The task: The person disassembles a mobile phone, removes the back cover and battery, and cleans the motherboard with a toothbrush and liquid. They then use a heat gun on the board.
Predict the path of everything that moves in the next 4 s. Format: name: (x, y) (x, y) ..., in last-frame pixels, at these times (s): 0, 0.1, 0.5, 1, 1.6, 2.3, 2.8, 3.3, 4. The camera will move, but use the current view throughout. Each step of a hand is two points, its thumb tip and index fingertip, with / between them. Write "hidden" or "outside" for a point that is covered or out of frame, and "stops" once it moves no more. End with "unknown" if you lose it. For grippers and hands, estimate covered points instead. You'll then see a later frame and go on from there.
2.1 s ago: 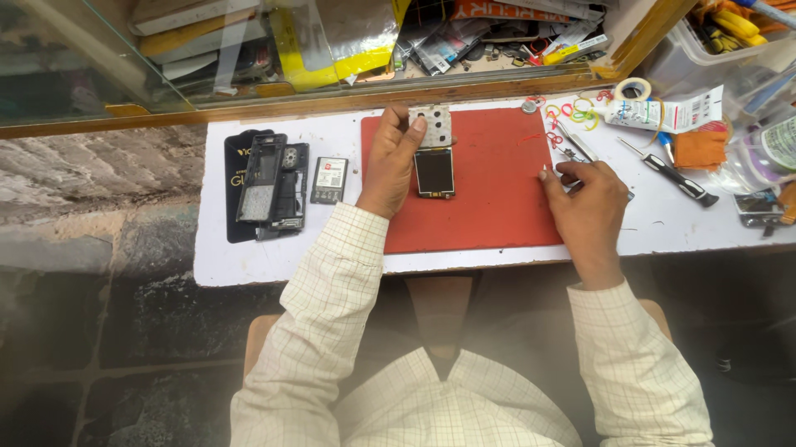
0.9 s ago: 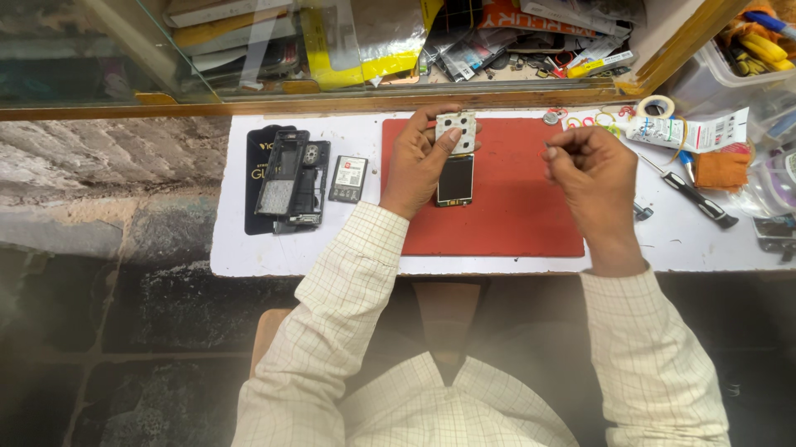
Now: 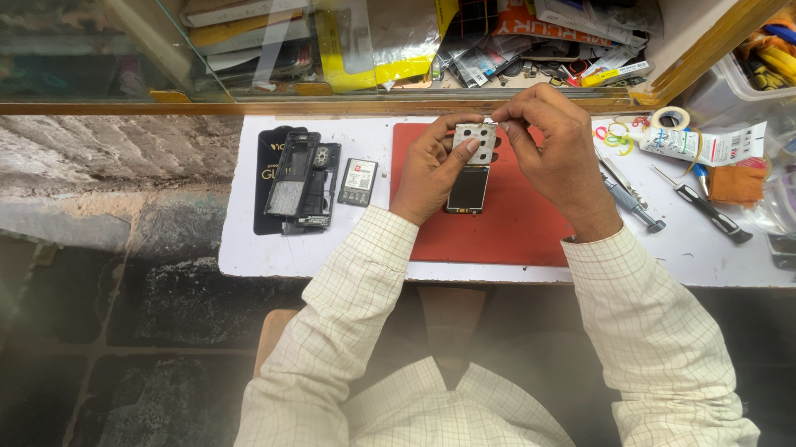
right hand: (504, 122)/(499, 119) (506, 122)/(498, 119) (507, 119)/(497, 115) (502, 124)/(492, 121) (507, 128)/(500, 121) (498, 137)/(502, 117) (496, 141)/(496, 125) (492, 134)/(496, 134) (490, 139)/(496, 139)

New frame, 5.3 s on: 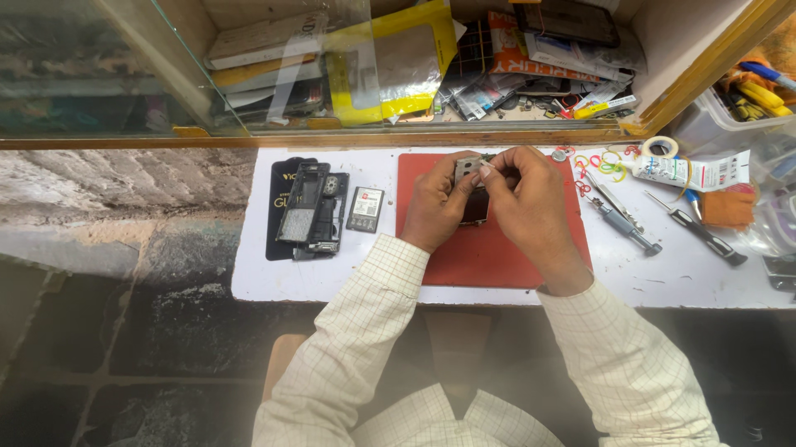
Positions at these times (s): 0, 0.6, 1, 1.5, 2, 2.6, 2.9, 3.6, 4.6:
white keypad dome sheet: (469, 171) (471, 167) (473, 168) (474, 167) (471, 168) (471, 169) (470, 171) (470, 171) (526, 195)
left hand: (476, 174)/(477, 157) (474, 177)/(475, 151) (475, 177)/(476, 152) (477, 178)/(481, 147) (475, 176)/(477, 151) (472, 174)/(477, 148) (468, 173)/(473, 144) (445, 161)/(485, 139) (416, 143)/(470, 140)
right hand: (486, 167)/(493, 172) (484, 164)/(494, 156) (489, 163)/(491, 162) (489, 168)/(492, 163) (487, 165)/(492, 163) (485, 165)/(490, 169) (478, 168)/(482, 173) (475, 176)/(476, 176) (550, 201)/(548, 199)

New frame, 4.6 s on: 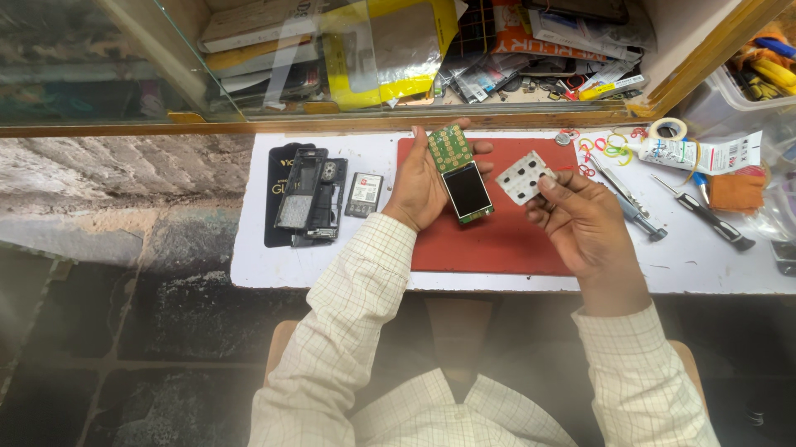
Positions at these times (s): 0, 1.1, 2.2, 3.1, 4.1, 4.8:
green phone circuit board with screen: (459, 171) (465, 183) (301, 307) (308, 318) (457, 217) (486, 223)
white keypad dome sheet: (525, 178) (533, 191) (375, 258) (350, 267) hidden (367, 279)
left hand: (413, 125)/(469, 121) (450, 151)/(479, 147) (291, 273)/(307, 263) (322, 286)/(334, 268) (477, 195)/(482, 189) (497, 233)/(498, 198)
right hand: (550, 183)/(547, 181) (540, 213)/(548, 205) (386, 260)/(390, 250) (361, 295)/(350, 281) (604, 221)/(597, 212) (611, 226)/(607, 218)

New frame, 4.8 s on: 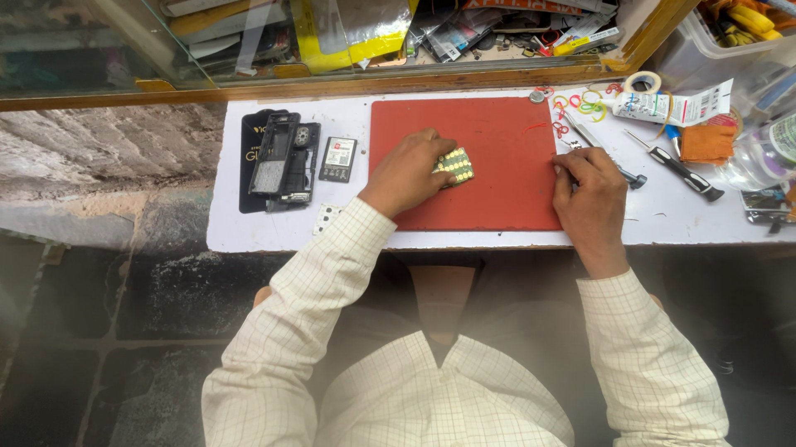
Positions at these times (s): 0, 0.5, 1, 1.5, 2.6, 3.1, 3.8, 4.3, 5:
green phone circuit board with screen: (443, 170) (445, 166) (450, 143) (444, 142) (450, 188) (445, 192) (450, 196) (458, 190) (463, 157)
clear Relife spray bottle: (770, 149) (770, 149) (770, 149) (770, 149) (770, 149) (770, 149) (770, 149) outside outside
left hand: (454, 180)/(454, 145) (448, 190)/(438, 140) (455, 176)/(442, 125) (452, 173)/(431, 121) (451, 205)/(461, 180) (446, 210)/(444, 175) (454, 214)/(445, 181) (458, 207)/(452, 172) (464, 177)/(458, 140)
right hand: (560, 167)/(556, 159) (563, 172)/(559, 165) (562, 177)/(557, 168) (561, 175)/(557, 167) (579, 177)/(581, 167) (765, 199)/(790, 187) outside (772, 152)/outside outside

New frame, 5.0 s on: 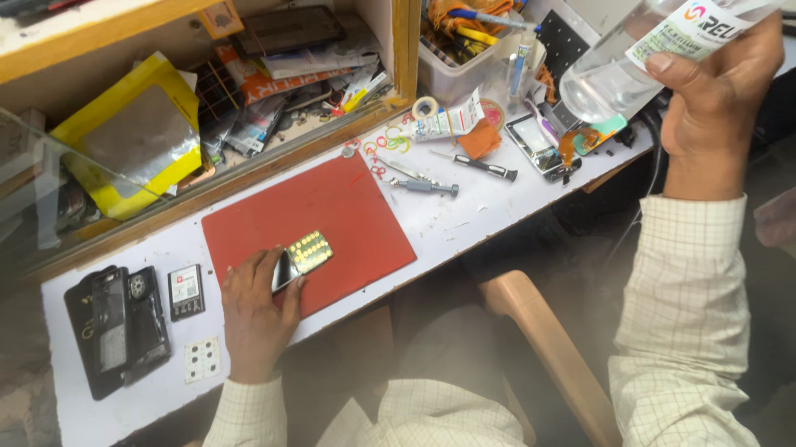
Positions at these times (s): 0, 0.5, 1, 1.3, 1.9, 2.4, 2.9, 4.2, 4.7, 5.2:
green phone circuit board with screen: (291, 261) (285, 246) (285, 256) (282, 267) (277, 279) (275, 279) (277, 279) (279, 292) (280, 299) (274, 299)
clear Relife spray bottle: (665, 47) (570, 67) (541, 100) stops
purple and white toothbrush: (542, 122) hidden hidden hidden (624, 71) (637, 42) hidden outside (351, 325) (339, 328)
left hand: (301, 278)/(279, 249) (296, 261)/(272, 234) (296, 273)/(273, 244) (294, 283)/(268, 256) (290, 296)/(265, 268) (288, 297)/(263, 269) (289, 297)/(263, 269) (286, 310)/(269, 283) (292, 315)/(283, 296) (287, 315)/(280, 296)
right hand: (647, 67)/(695, 14) (537, 93)/(579, 47) (554, 128)/(556, 108) (547, 119)/(552, 121) (625, 35)/(618, 24) outside outside/(619, 9) (426, 396)/(406, 400) (387, 352)/(369, 325) (376, 348)/(356, 317)

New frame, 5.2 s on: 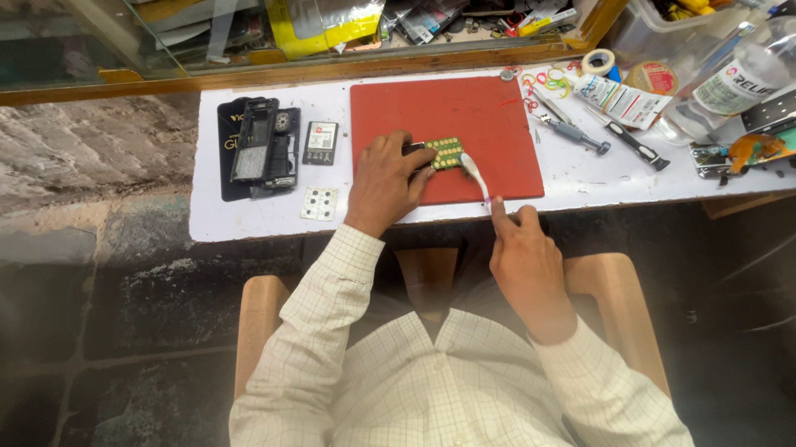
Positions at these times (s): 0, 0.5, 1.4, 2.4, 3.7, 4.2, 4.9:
purple and white toothbrush: (485, 195) (476, 180) (476, 167) (485, 186) (452, 178) (448, 178) (484, 185)
left hand: (432, 173)/(431, 155) (431, 172)/(433, 155) (433, 173)/(433, 156) (432, 173)/(432, 154) (431, 172)/(420, 129) stops
right hand: (501, 231)/(494, 197) (496, 211)/(485, 179) (497, 199)/(486, 167) (501, 225)/(496, 190) (476, 217)/(469, 182) (467, 213)/(461, 176) (503, 220)/(497, 187)

